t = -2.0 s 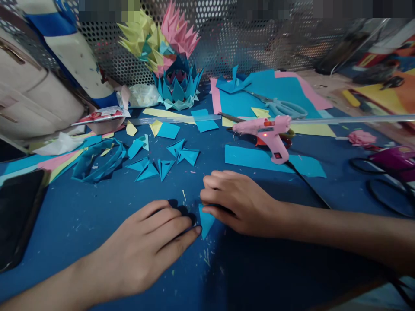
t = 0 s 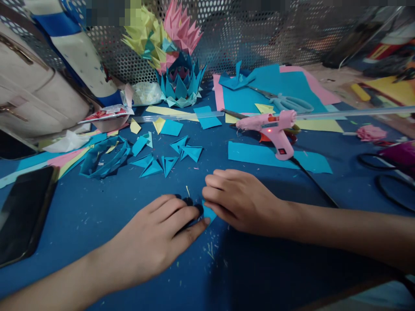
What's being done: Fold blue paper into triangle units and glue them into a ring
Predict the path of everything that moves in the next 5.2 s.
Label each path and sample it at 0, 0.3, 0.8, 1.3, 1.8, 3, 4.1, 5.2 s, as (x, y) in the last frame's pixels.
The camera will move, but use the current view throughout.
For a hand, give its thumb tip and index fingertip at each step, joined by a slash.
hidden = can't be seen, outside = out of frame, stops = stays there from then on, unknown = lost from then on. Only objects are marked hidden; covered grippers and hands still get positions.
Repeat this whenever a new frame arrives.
left hand: (194, 232)/(210, 221) (193, 234)/(211, 224) (192, 235)/(212, 225) (187, 234)/(211, 226) (184, 242)/(208, 236) (186, 249)/(210, 233) (184, 248)/(214, 225) (173, 242)/(213, 237)
right hand: (207, 200)/(209, 202) (207, 200)/(207, 201) (206, 201)/(207, 201) (207, 202)/(207, 201) (206, 201)/(206, 201) (206, 201)/(209, 202) (228, 232)/(217, 221) unknown

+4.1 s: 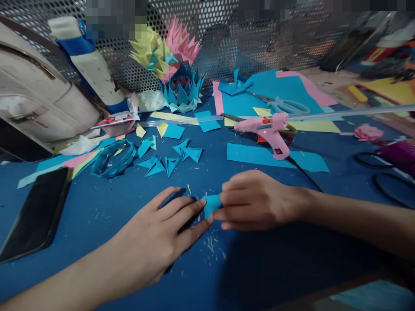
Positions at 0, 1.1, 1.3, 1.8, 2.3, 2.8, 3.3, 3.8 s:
small blue folded paper: (211, 206) (212, 206) (212, 207) (213, 208) (215, 208) (212, 209) (214, 214) (212, 217)
left hand: (185, 240)/(213, 219) (175, 235)/(212, 229) (174, 226)/(209, 227) (177, 221)/(205, 217) (186, 226)/(208, 219) (188, 227)/(202, 219) (190, 228)/(208, 223) (182, 241)/(205, 230)

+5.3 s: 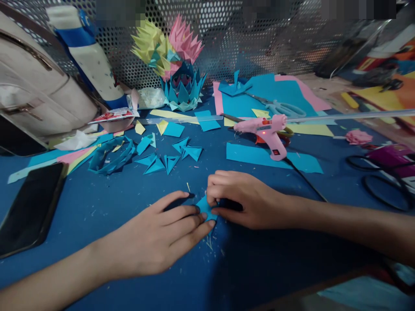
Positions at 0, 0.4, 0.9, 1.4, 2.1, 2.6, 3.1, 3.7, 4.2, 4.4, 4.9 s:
small blue folded paper: (206, 208) (206, 210) (206, 211) (207, 214) (207, 215) (206, 213) (209, 211) (209, 209) (211, 209) (210, 208) (217, 218)
left hand: (191, 236)/(213, 225) (192, 237)/(216, 225) (193, 236)/(215, 228) (189, 244)/(214, 236) (184, 240)/(218, 242) (186, 239)/(215, 232) (188, 244)/(215, 235) (187, 241)/(217, 234) (200, 238)/(214, 228) (209, 242)/(217, 230) (211, 223)/(213, 217)
right hand: (214, 207)/(214, 208) (213, 206)/(213, 207) (212, 207)/(212, 207) (212, 207)/(215, 208) (212, 206)/(212, 207) (212, 206)/(212, 208) (214, 204)/(209, 199) (230, 223)/(220, 218) (226, 212)/(231, 206) (220, 207)/(225, 204) (214, 212)/(213, 204)

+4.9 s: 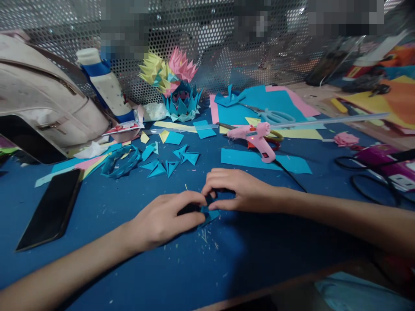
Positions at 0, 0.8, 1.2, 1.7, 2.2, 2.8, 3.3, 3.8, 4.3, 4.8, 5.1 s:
left hand: (202, 214)/(206, 211) (199, 239)/(210, 219) (198, 236)/(208, 215) (199, 238)/(209, 216) (198, 237)/(208, 216) (199, 239)/(209, 216) (200, 239)/(210, 217) (199, 239)/(211, 217) (199, 238)/(211, 219) (198, 239)/(210, 219) (198, 242)/(210, 219)
right hand: (207, 208)/(207, 201) (210, 201)/(209, 198) (211, 199)/(209, 201) (216, 202)/(211, 205) (216, 206)/(209, 207) (215, 209)/(210, 208) (217, 209)/(209, 206) (219, 205)/(219, 205) (221, 208)/(212, 204) (210, 216)/(192, 205) (209, 216)/(195, 205)

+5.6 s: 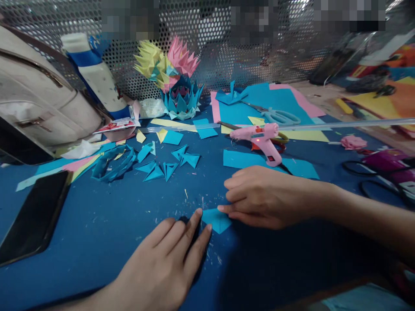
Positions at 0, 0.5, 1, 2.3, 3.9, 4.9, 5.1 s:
small blue folded paper: (216, 220) (218, 220) (218, 221) (206, 218) (207, 231) (208, 224) (207, 220)
left hand: (196, 252)/(211, 227) (189, 246)/(216, 224) (189, 231)/(213, 226) (200, 221)/(197, 218) (187, 232)/(197, 227) (211, 238)/(198, 227) (203, 223)/(195, 230)
right hand: (229, 216)/(248, 217) (212, 216)/(213, 208) (215, 225)/(213, 211) (211, 216)/(215, 215) (221, 222)/(226, 227) (211, 215)/(218, 221) (210, 218)/(216, 221)

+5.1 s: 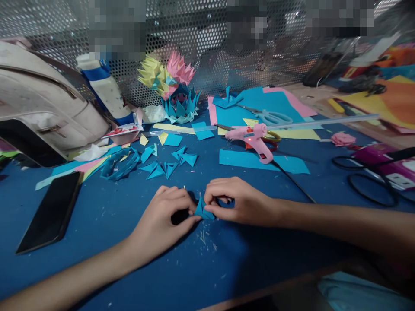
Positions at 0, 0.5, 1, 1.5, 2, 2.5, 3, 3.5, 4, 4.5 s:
small blue folded paper: (202, 210) (198, 203) (202, 198) (204, 219) (200, 213) (200, 208) (198, 208) (198, 216) (202, 218) (202, 218)
left hand: (200, 213)/(192, 219) (199, 209)/(187, 219) (197, 202)/(194, 217) (198, 214)/(191, 222) (202, 220)/(201, 203) (187, 199)/(195, 196) (189, 197)/(195, 187) (188, 203)/(200, 210) (174, 221)/(197, 225) (185, 234)/(199, 222)
right hand: (205, 207)/(210, 210) (202, 211)/(216, 212) (204, 207)/(218, 209) (205, 207)/(211, 209) (204, 210)/(211, 215) (205, 209)/(216, 212) (204, 217)/(195, 200) (206, 208)/(208, 212) (214, 205)/(211, 210) (214, 203)/(215, 207)

